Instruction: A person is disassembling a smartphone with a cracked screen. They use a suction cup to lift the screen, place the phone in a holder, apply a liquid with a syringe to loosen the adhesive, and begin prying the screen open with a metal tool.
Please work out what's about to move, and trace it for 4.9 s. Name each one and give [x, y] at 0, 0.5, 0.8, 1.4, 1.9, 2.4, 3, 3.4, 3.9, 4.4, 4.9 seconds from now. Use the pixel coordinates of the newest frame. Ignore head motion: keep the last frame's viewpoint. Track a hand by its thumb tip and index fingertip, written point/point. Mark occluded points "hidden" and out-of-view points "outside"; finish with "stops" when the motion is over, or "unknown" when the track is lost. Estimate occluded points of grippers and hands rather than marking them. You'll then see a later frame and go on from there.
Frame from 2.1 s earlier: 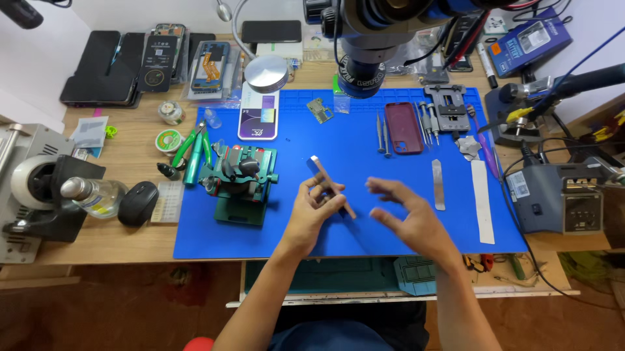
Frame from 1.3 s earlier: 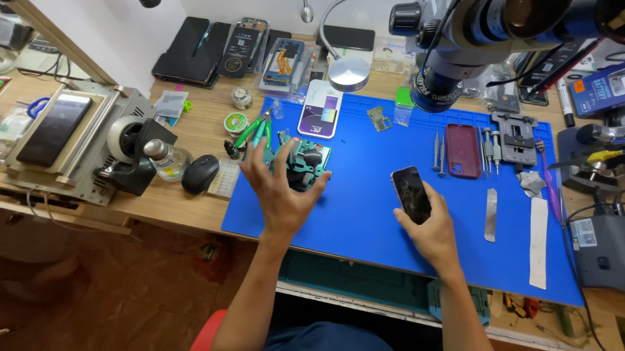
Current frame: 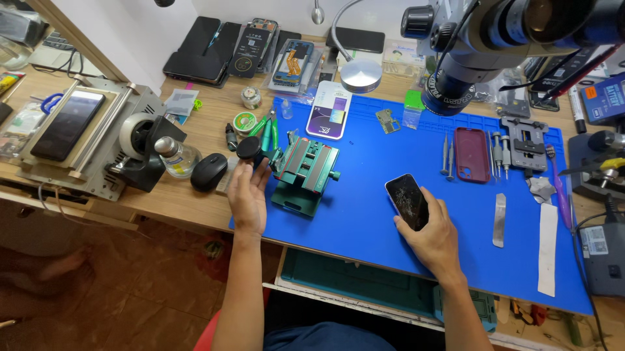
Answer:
smartphone with cracked screen: [407, 202] [407, 201] [407, 201] [408, 200] [426, 199] [471, 206] [425, 204] [421, 237] [413, 215] [412, 207] [408, 204]
green phone holder with suction cup: [306, 170] [306, 169] [306, 169] [305, 165] [328, 191] [369, 201] [357, 220] [358, 220] [359, 202] stops
left hand: [249, 166]/[248, 151] [247, 166]/[252, 165] [254, 160]/[267, 149] [330, 181]/[274, 158] [342, 224]/[301, 169] [366, 240]/[361, 170] [342, 180]/[351, 156] [371, 166]/[371, 143] [371, 132]/[369, 108] [367, 134]/[369, 112] [360, 149]/[361, 136]
right hand: [396, 219]/[422, 188] [397, 217]/[422, 187] [396, 217]/[422, 187] [397, 218]/[424, 187] [406, 213]/[435, 186] [448, 222]/[483, 191] [418, 234]/[432, 193] [418, 247]/[413, 216] [406, 234]/[409, 194] [400, 231]/[408, 189] [398, 231]/[404, 189]

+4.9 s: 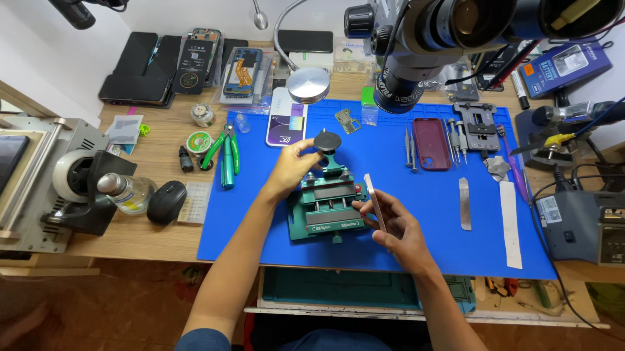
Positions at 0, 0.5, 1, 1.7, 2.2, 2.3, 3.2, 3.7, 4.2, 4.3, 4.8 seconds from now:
smartphone with cracked screen: [376, 207] [397, 196] [396, 196] [328, 211] [313, 213] [313, 213] [304, 206] [303, 204] [282, 189] [280, 187] [277, 182]
left hand: [323, 154]/[323, 141] [323, 192]/[334, 161] [330, 177]/[335, 166] [296, 215]/[301, 195] [294, 213]/[305, 208] [294, 213]/[305, 207] [289, 213]/[301, 204] [287, 210]/[298, 195] [272, 198]/[282, 187] [269, 194]/[279, 184] [269, 191]/[278, 186]
right hand: [370, 236]/[371, 191] [390, 218]/[398, 179] [389, 220]/[402, 181] [340, 236]/[349, 171] [324, 247]/[327, 192] [324, 246]/[326, 191] [314, 233]/[324, 199] [313, 228]/[318, 212] [278, 210]/[295, 175] [275, 209]/[297, 160] [267, 203]/[283, 157]

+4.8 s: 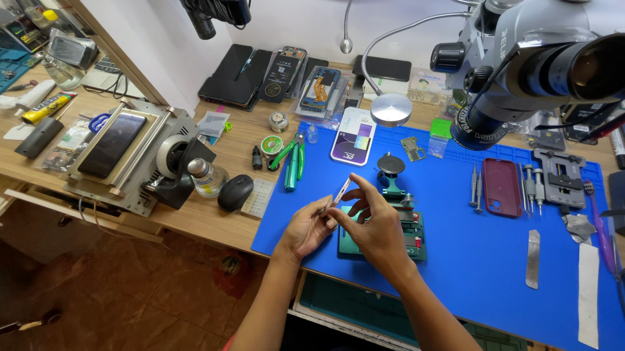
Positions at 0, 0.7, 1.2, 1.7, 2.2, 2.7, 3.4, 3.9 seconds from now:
smartphone with cracked screen: [339, 195] [384, 226] stops
left hand: [328, 202]/[336, 199] [365, 242]/[354, 200] [365, 240]/[355, 200] [357, 240]/[362, 201] stops
right hand: [331, 213]/[352, 173] [416, 246]/[421, 215] [421, 240]/[421, 217] [383, 266]/[390, 273] [388, 261]/[387, 269] [394, 264]/[369, 263] [402, 261]/[368, 260] [396, 260]/[374, 266]

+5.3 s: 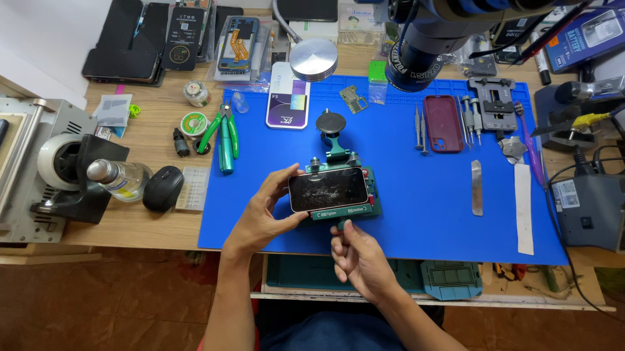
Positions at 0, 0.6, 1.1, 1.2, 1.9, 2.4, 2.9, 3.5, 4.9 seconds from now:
smartphone with cracked screen: [328, 189] [327, 188] [328, 189] [329, 189] [328, 189] [323, 190] [325, 189] [314, 192] [305, 241]
left hand: [306, 212]/[299, 164] [306, 211]/[300, 164] [298, 199]/[293, 166] [300, 197]/[300, 170] [310, 212]/[300, 169] [306, 215]/[303, 174] [311, 217]/[303, 169] [298, 221]/[291, 175] [271, 205]/[323, 215]
right hand: [348, 220]/[332, 231] [344, 222]/[343, 233] [347, 221]/[333, 231] [351, 217]/[329, 229] [347, 219]/[334, 229] [334, 240]/[324, 242] [365, 122]/[368, 107] [320, 56]/[323, 48] [346, 209]/[343, 189]

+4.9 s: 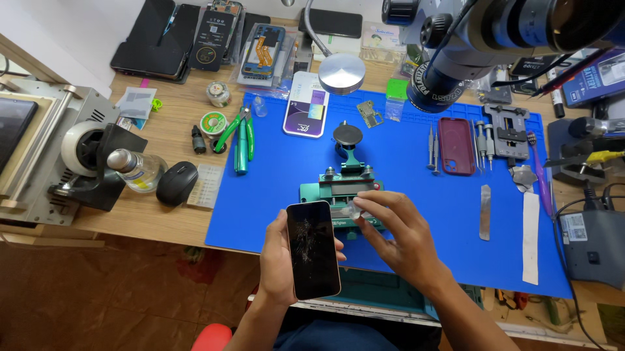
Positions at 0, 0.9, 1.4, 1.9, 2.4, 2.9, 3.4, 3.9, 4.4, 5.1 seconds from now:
smartphone with cracked screen: [313, 250] [314, 248] [311, 247] [310, 245] [308, 242] [302, 235] [292, 226] [283, 222] [278, 219] [278, 202]
small clear needle-tip bottle: [357, 209] [356, 205] [353, 207] [351, 209] [348, 211] [342, 222] [340, 231] [340, 238] [341, 239] [353, 217]
left hand: [283, 210]/[333, 225] [284, 212]/[333, 221] [281, 210]/[329, 216] [278, 209]/[325, 212] [275, 206]/[320, 209] [266, 202]/[307, 196] [255, 199]/[296, 189] [244, 198]/[285, 187] [235, 201]/[279, 189] [226, 204]/[258, 165]
right hand: [358, 221]/[357, 202] [359, 215]/[355, 196] [357, 214]/[351, 197] [356, 214]/[349, 199] [354, 217]/[345, 202] [351, 227]/[342, 211] [349, 235]/[340, 222] [349, 243]/[340, 228] [350, 246]/[342, 229] [349, 226]/[351, 205]

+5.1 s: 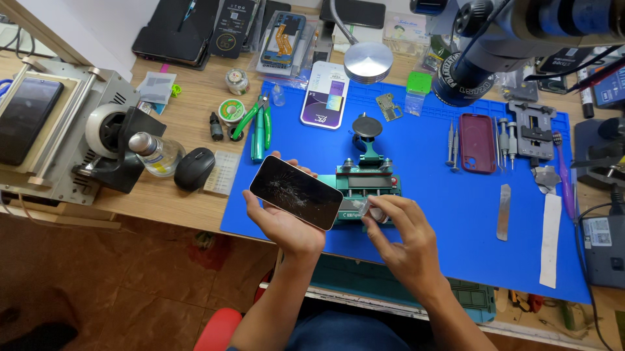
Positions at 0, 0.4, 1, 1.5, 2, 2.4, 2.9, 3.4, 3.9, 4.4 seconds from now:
smartphone with cracked screen: [296, 192] [300, 191] [302, 188] [303, 187] [302, 186] [299, 185] [306, 188] [351, 174] [338, 173] [343, 183]
small clear needle-tip bottle: [372, 211] [374, 208] [374, 207] [372, 209] [368, 216] [360, 226] [378, 230] [414, 167] [418, 169] [418, 174]
left hand: [245, 192]/[277, 155] [249, 189]/[281, 152] [253, 188]/[284, 151] [256, 186]/[286, 151] [256, 187]/[283, 149] [253, 187]/[278, 151] [254, 187]/[283, 150] [313, 187]/[321, 167] [320, 200]/[321, 163] [324, 209]/[327, 172]
right hand: [367, 220]/[370, 198] [369, 219]/[373, 197] [371, 216]/[374, 194] [371, 215]/[372, 196] [367, 224]/[368, 205] [360, 235]/[362, 216] [389, 232]/[359, 210] [429, 166]/[401, 156] [413, 180]/[417, 156] [408, 185]/[414, 161]

